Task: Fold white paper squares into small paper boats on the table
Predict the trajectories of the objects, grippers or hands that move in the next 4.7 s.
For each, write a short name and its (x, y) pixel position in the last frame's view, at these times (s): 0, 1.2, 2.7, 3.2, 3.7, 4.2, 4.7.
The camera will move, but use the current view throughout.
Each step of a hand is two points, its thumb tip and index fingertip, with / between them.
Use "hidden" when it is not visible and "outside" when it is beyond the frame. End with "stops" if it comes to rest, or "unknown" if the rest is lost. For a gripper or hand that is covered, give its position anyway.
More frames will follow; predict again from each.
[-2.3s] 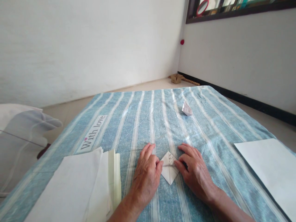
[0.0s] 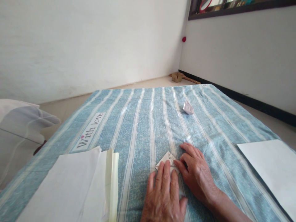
left hand: (184, 196)/(175, 172) (184, 193)/(176, 172) (186, 196)/(176, 174) (181, 194)/(177, 173) (174, 191)/(173, 170) (174, 193)/(169, 173) (172, 192)/(170, 173)
right hand: (178, 160)/(180, 166) (184, 155)/(184, 163) (183, 163)/(180, 167) (178, 179)/(168, 165) (177, 183)/(167, 167) (176, 182)/(165, 169) (180, 182)/(167, 170)

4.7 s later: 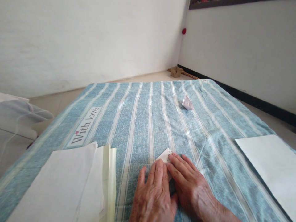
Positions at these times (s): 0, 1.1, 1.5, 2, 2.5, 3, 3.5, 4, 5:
small folded white paper: (165, 156) (168, 164) (168, 164) (168, 164) (168, 164) (169, 173) (170, 176) (171, 177) (170, 172)
left hand: (170, 186)/(168, 168) (166, 187)/(165, 164) (167, 185)/(162, 163) (169, 186)/(160, 164) (168, 178)/(163, 166) (160, 166)/(160, 168) (167, 169)/(164, 177) (167, 171)/(167, 176) (165, 175)/(172, 169)
right hand: (178, 177)/(166, 165) (179, 171)/(172, 166) (181, 171)/(176, 164) (182, 169)/(179, 166) (179, 162)/(178, 158) (180, 165)/(175, 166) (179, 167)/(174, 166) (181, 172)/(176, 173) (182, 177)/(175, 176)

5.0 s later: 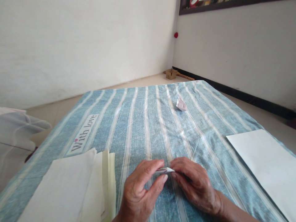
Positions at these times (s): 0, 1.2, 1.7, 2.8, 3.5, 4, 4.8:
small folded white paper: (165, 171) (162, 166) (156, 171) (164, 176) (162, 172) (161, 171) (160, 170)
left hand: (160, 174)/(166, 168) (153, 163)/(150, 152) (153, 161)/(149, 150) (156, 194)/(156, 194) (151, 185)/(154, 193) (151, 176)/(148, 193) (150, 177)/(148, 191)
right hand: (176, 175)/(170, 175) (178, 182)/(169, 178) (174, 176)/(166, 165) (170, 179)/(167, 180) (172, 174)/(171, 176) (170, 167)/(171, 172) (170, 165)/(171, 171)

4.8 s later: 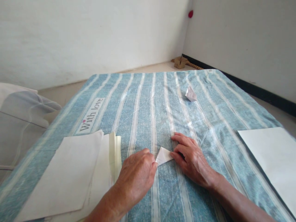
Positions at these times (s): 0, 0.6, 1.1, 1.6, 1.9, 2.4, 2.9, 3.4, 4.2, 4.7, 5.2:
left hand: (153, 162)/(152, 174) (157, 164)/(166, 157) (164, 170)/(167, 160) (167, 171)/(168, 160) (168, 173)/(168, 160) (169, 174)/(168, 162) (167, 173)/(168, 163) (169, 173)/(168, 162) (167, 176)/(172, 165) (150, 168)/(152, 175) (149, 166)/(149, 176)
right hand: (174, 152)/(174, 158) (173, 153)/(174, 159) (173, 152)/(173, 159) (174, 152)/(174, 159) (174, 152)/(174, 159) (177, 150)/(175, 157) (180, 148)/(178, 155) (179, 150)/(179, 155) (169, 168)/(161, 153) (170, 168)/(159, 159) (167, 172)/(156, 165)

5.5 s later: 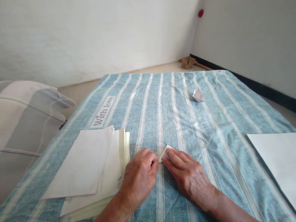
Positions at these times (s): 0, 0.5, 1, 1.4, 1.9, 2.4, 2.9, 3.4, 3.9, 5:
small folded white paper: (165, 153) (166, 152) (165, 152) (166, 154) (165, 152) (166, 153) (166, 150) (169, 153) (171, 153) hidden
left hand: (154, 160)/(155, 169) (153, 166)/(161, 163) (153, 171)/(160, 163) (151, 171)/(160, 164) (152, 169)/(159, 166) (151, 168)/(159, 166) (161, 161)/(163, 162) (161, 160)/(164, 162) (158, 159)/(162, 164) unknown
right hand: (171, 167)/(162, 159) (171, 167)/(161, 160) (170, 166)/(161, 161) (175, 169)/(163, 162) (176, 167)/(165, 161) (176, 166)/(166, 161) (175, 167)/(164, 161) (179, 162)/(174, 162) (182, 156)/(182, 160) unknown

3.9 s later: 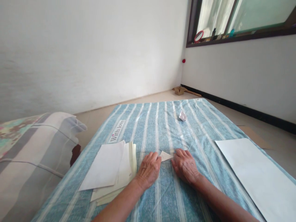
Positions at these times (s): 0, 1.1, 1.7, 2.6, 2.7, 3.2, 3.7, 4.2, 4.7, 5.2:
small folded white paper: (166, 157) outside outside outside outside outside outside outside outside outside
left hand: (157, 160)/(159, 165) outside outside outside outside outside outside outside outside outside
right hand: (173, 159)/(174, 162) outside outside outside outside outside outside outside outside outside

